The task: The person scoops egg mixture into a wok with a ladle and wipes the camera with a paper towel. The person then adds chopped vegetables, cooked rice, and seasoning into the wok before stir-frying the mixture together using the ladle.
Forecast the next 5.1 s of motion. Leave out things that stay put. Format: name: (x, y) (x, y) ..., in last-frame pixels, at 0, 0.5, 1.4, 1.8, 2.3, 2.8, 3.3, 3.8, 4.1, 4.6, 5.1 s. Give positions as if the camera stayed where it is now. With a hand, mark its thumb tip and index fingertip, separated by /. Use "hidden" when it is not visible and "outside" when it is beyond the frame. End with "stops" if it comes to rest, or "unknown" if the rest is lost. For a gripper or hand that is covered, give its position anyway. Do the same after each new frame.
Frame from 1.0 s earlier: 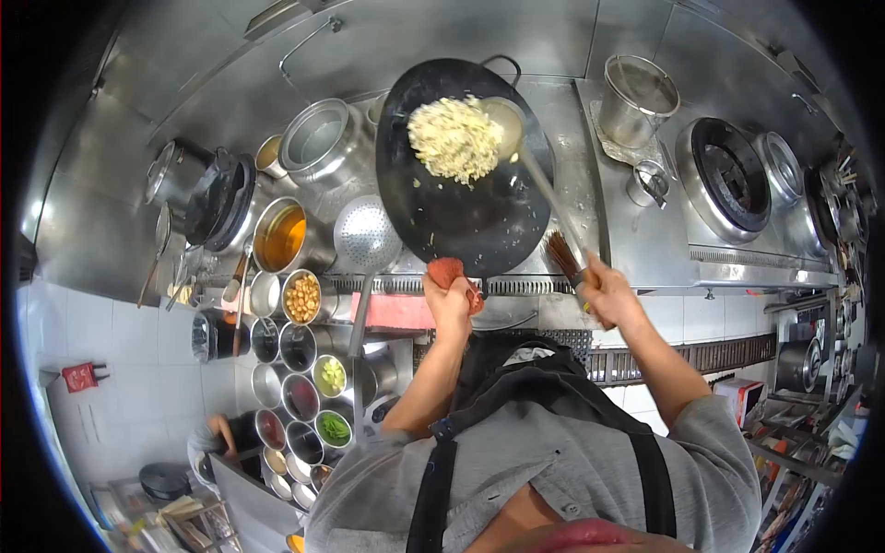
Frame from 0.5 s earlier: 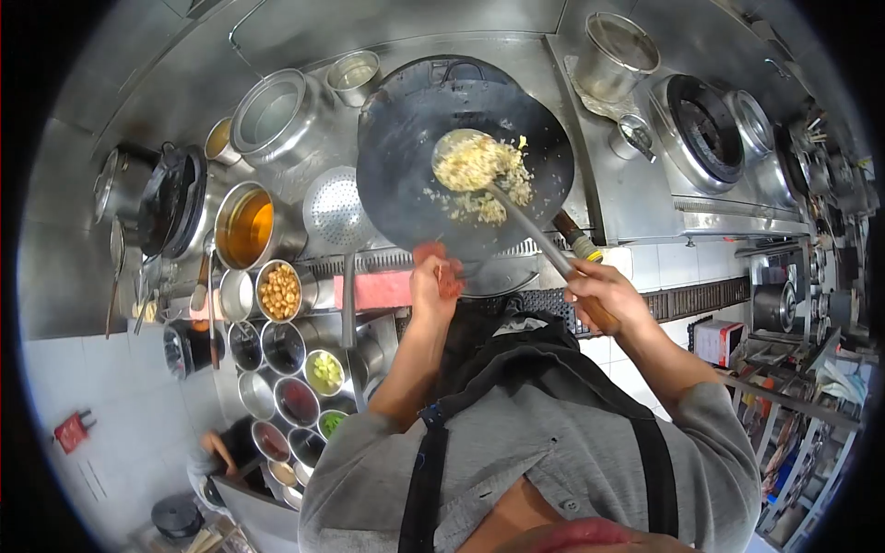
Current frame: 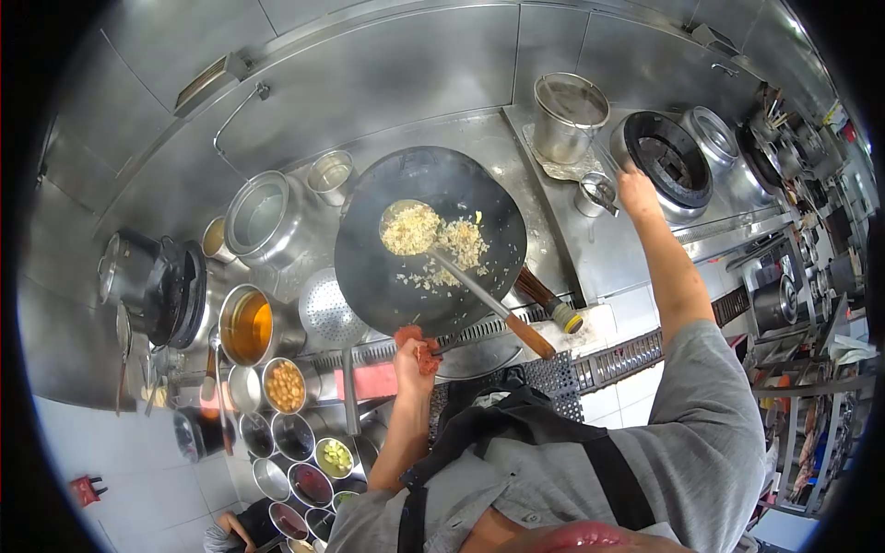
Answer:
black wok: (430, 243) (426, 248) (413, 261) (533, 301) (669, 415) (664, 430) (699, 411) (667, 424) (693, 413) (691, 428) (657, 462)
long metal ladle with wooden handle: (463, 279) (463, 279) (507, 330) (608, 378) (656, 476) (659, 494) (673, 463) (653, 473) (663, 502) (663, 459) (622, 528)
red cloth: (416, 346) (421, 349) (400, 347) (469, 425) (601, 430) (617, 428) (643, 398) (624, 399) (647, 400) (659, 402) (625, 426)
egg fried rice: (431, 239) (431, 239) (451, 262) (567, 284) (678, 411) (695, 448) (711, 421) (691, 430) (704, 461) (701, 419) (674, 495)
left hand: (419, 337)/(419, 326) (423, 343)/(419, 331) (402, 338)/(404, 333) (479, 419)/(471, 403) (609, 428)/(612, 420) (629, 426)/(630, 426) (642, 405)/(649, 393) (632, 403)/(633, 402) (649, 405)/(653, 401) (659, 407)/(661, 401) (628, 432)/(626, 431)
right hand: (621, 177)/(620, 168) (512, 334)/(505, 329) (555, 430)/(545, 410) (634, 479)/(630, 445) (638, 542)/(640, 521) (624, 548)/(632, 532) (646, 506)/(647, 498) (628, 523)/(631, 508) (630, 548)/(638, 535) (634, 512)/(639, 497) outside

